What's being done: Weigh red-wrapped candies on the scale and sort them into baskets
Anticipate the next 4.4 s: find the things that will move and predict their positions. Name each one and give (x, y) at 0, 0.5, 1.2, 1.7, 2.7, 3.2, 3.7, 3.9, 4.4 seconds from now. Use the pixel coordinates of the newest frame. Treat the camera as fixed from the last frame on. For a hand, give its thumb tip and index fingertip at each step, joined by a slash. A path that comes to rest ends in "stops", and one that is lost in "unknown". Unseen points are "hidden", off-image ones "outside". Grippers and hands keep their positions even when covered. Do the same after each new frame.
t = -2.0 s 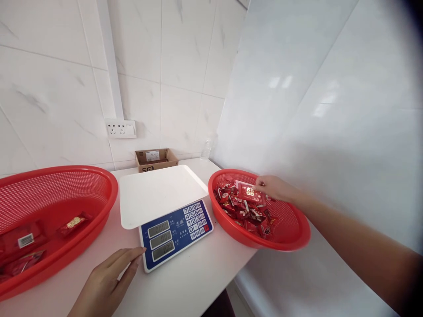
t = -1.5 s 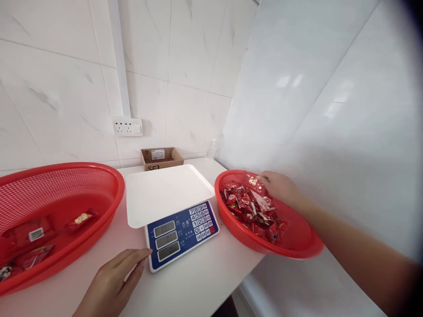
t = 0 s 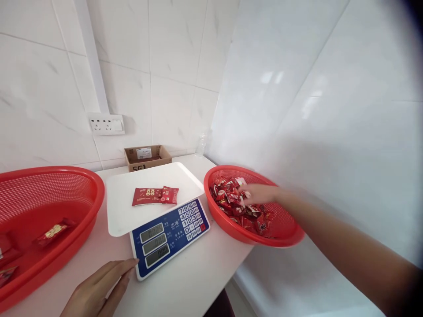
pair of small red candies: hidden hidden (202, 177) (181, 178) (176, 182) stops
pink and white snack packet: (243, 186) (243, 186) hidden hidden hidden (184, 172) (174, 177) (169, 180) (151, 189)
right hand: (240, 204)/(233, 194) (251, 204)/(247, 202) (197, 176)/(195, 170) (175, 170)/(174, 167) unknown

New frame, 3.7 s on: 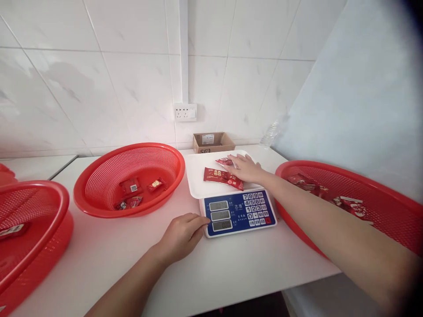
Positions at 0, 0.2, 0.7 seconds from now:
pink and white snack packet: (248, 160) (245, 161) (233, 165)

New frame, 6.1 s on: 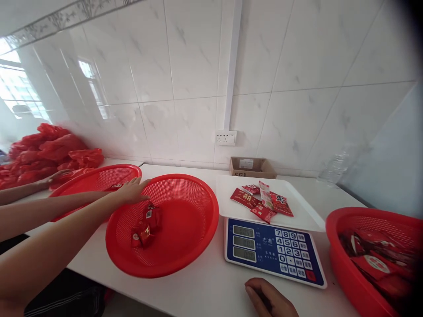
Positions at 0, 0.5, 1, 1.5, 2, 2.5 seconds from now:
red plastic basket: (163, 225) (155, 227) (150, 226) stops
left hand: (149, 198)/(149, 180) (152, 187)/(143, 172) (160, 181)/(147, 175) (160, 181)/(147, 178) stops

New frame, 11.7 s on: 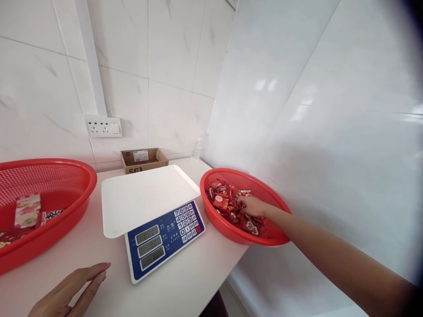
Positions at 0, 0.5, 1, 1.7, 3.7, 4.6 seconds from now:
handful of red and orange candies: (241, 204) (239, 207) (248, 182) (157, 188) (153, 192) (153, 192)
few small red candies: hidden hidden hidden hidden (236, 211) (168, 202)
right hand: (243, 213)/(237, 207) (243, 218)/(234, 204) (245, 187)/(243, 183) (156, 184)/(159, 171) (241, 223)/(234, 214) (167, 190)/(164, 185)

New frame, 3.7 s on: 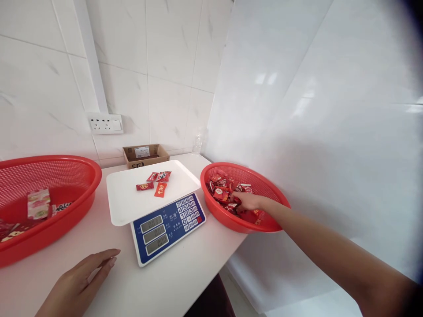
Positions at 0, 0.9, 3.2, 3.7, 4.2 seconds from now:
few small red candies: (235, 203) (170, 193) (166, 196) stops
small red wrapped candy: hidden hidden hidden (234, 179) (166, 186)
right hand: (241, 213)/(233, 205) (169, 182)/(166, 178) unknown

